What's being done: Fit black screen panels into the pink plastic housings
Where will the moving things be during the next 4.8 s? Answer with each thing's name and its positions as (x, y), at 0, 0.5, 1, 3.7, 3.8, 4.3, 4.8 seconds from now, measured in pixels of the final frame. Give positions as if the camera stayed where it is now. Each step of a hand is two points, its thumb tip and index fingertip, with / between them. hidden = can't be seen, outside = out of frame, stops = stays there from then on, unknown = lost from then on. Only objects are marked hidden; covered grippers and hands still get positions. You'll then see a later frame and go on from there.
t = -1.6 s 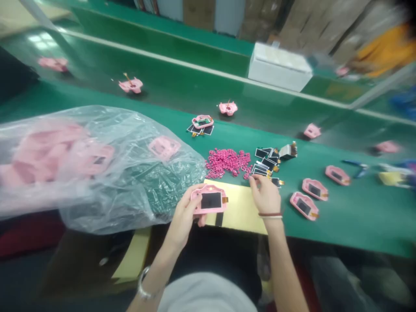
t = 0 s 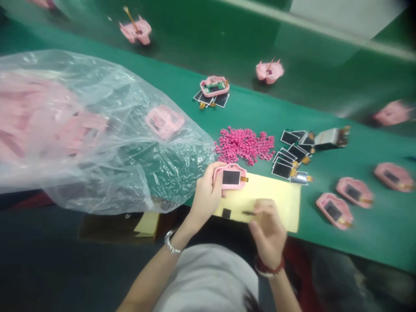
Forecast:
pink plastic housing with screen: (231, 178) (237, 195) (238, 193) (342, 212) (341, 212) (337, 211) (337, 211)
pink plastic housing: (164, 121) (164, 121) (164, 121) (171, 165) (193, 173) (227, 197) (228, 195)
black screen panel: hidden hidden hidden hidden hidden (297, 177) (260, 188)
small black tape piece: (248, 213) (253, 196) (252, 196) hidden hidden hidden hidden
left hand: (222, 169)/(227, 166) (231, 185)/(236, 183) (231, 184)/(237, 181) (188, 178)/(195, 161) (210, 185)/(217, 171) (220, 184)/(229, 177) (215, 191)/(214, 195)
right hand: (248, 216)/(250, 214) (244, 194)/(243, 198) (246, 194)/(245, 198) (325, 204)/(323, 192) (313, 193)/(312, 177) (310, 173)/(301, 170) (271, 192)/(263, 189)

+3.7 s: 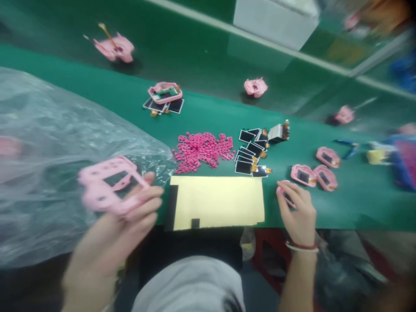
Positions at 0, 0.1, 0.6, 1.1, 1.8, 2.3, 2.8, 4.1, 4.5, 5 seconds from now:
pink plastic housing: (114, 185) (145, 189) (183, 209) (190, 205) (193, 211) (193, 218) (198, 221) (188, 218) stops
black screen panel: hidden hidden (256, 172) (224, 190) (236, 194) (200, 219) (206, 219) (199, 216) stops
left hand: (141, 195)/(145, 176) (168, 198)/(173, 182) (178, 195)/(189, 185) (178, 203)/(178, 207) (187, 197)/(194, 198) (191, 197)/(204, 196) (198, 199)/(210, 199) (193, 204)/(189, 206) (190, 210)/(190, 209) (184, 211)/(191, 206)
right hand: (281, 192)/(279, 181) (270, 184)/(268, 170) (264, 167)/(259, 165) (233, 191)/(228, 190) (237, 198)/(237, 188) (213, 218)/(204, 215) (218, 219)/(207, 216) (204, 204)/(196, 196) (195, 207)/(193, 202) (192, 205)/(195, 200)

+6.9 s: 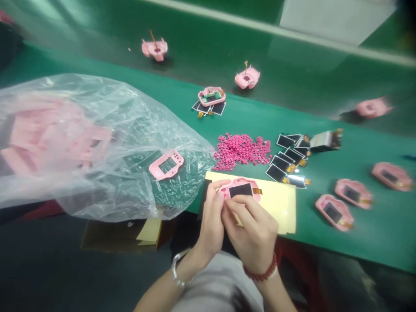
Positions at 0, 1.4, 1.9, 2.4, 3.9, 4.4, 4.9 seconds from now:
clear plastic bag of pink housings: (103, 147) (103, 147) (103, 147) (103, 147) (132, 163) (86, 124) (121, 98)
left hand: (219, 190)/(227, 187) (227, 180)/(232, 176) (232, 187)/(237, 180) (230, 188)/(236, 180) outside unknown
right hand: (228, 205)/(223, 202) (254, 202)/(253, 204) (244, 198)/(244, 203) (245, 199)/(245, 203) unknown

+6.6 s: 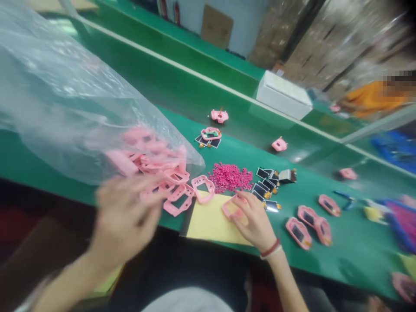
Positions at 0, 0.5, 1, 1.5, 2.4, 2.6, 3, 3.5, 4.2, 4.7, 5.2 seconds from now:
pink plastic housing: (234, 211) (227, 229) (209, 208) (174, 204) (210, 220) (214, 222) (220, 218) (234, 221) (231, 224) (230, 221) (228, 228)
yellow backing sheet with black tape: (218, 220) (218, 220) (239, 216) (235, 228) (246, 223) (248, 218) stops
black screen panel: (258, 195) (258, 195) (258, 195) (258, 195) (258, 195) (258, 195) (256, 191) (238, 217) (236, 223) (238, 219) (233, 224)
right hand: (231, 211)/(230, 202) (234, 236)/(234, 237) (245, 223)/(242, 215) (259, 253)/(243, 234) (255, 233)/(252, 219) (268, 209)/(264, 201) (258, 197)/(256, 192) (242, 225)/(237, 215) (237, 226)/(236, 214) (245, 219)/(240, 203) (233, 223)/(223, 220)

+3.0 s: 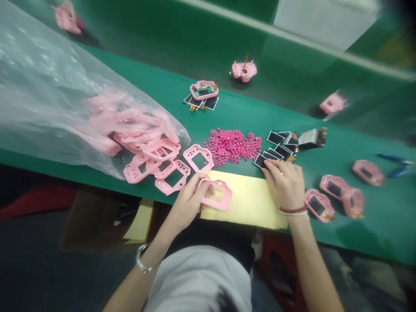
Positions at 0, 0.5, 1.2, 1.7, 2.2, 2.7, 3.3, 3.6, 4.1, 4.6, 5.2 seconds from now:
pink plastic housing: (216, 194) (229, 200) (226, 203) (225, 199) (221, 208) (205, 190) (213, 199) (208, 183) (193, 169) (210, 168) (225, 190)
black screen panel: (263, 162) (229, 200) (227, 206) (229, 201) (222, 207) (205, 190) (207, 186) (208, 184) (194, 168) (209, 167) (224, 190)
left hand: (210, 181)/(210, 187) (221, 183)/(231, 184) (228, 185)/(228, 189) (226, 186)/(221, 187) (220, 197)/(214, 200) (194, 180)/(198, 177) (208, 185)/(224, 190) (200, 177)/(202, 174) (185, 160)/(183, 159) (201, 157)/(203, 156) (218, 180)/(227, 178)
right hand: (265, 168)/(264, 162) (240, 204)/(231, 194) (235, 204)/(233, 192) (244, 197)/(240, 177) (227, 203)/(218, 198) (236, 161)/(235, 160) (211, 193)/(217, 189) (230, 195)/(236, 178) (203, 190)/(210, 176) (209, 194)/(210, 196) (235, 192)/(235, 200)

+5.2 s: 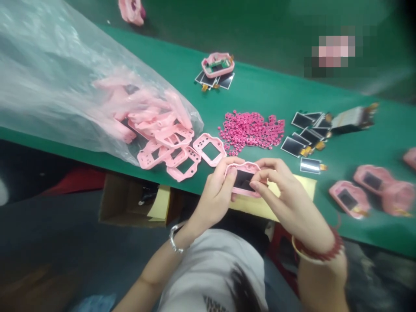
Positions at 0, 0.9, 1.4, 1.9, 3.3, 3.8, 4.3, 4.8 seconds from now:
pink plastic housing: (243, 179) (253, 187) outside outside hidden hidden hidden hidden
pink plastic housing: (210, 150) (210, 150) (213, 146) (206, 132) (221, 179) (249, 195) stops
black screen panel: (244, 180) (253, 187) outside outside hidden hidden hidden hidden
black screen panel: (310, 166) (310, 166) (310, 166) (310, 166) (311, 161) (251, 195) (249, 201) (250, 202)
left hand: (235, 168)/(245, 166) (239, 175)/(246, 170) (211, 137)/(216, 131) (205, 123)/(211, 114) (235, 166)/(233, 165) (238, 178)/(250, 176) stops
right hand: (255, 182)/(255, 190) (264, 186)/(266, 176) outside outside (311, 170)/(307, 164) (267, 202)/(257, 193) (261, 198)/(254, 193) (264, 202)/(257, 199)

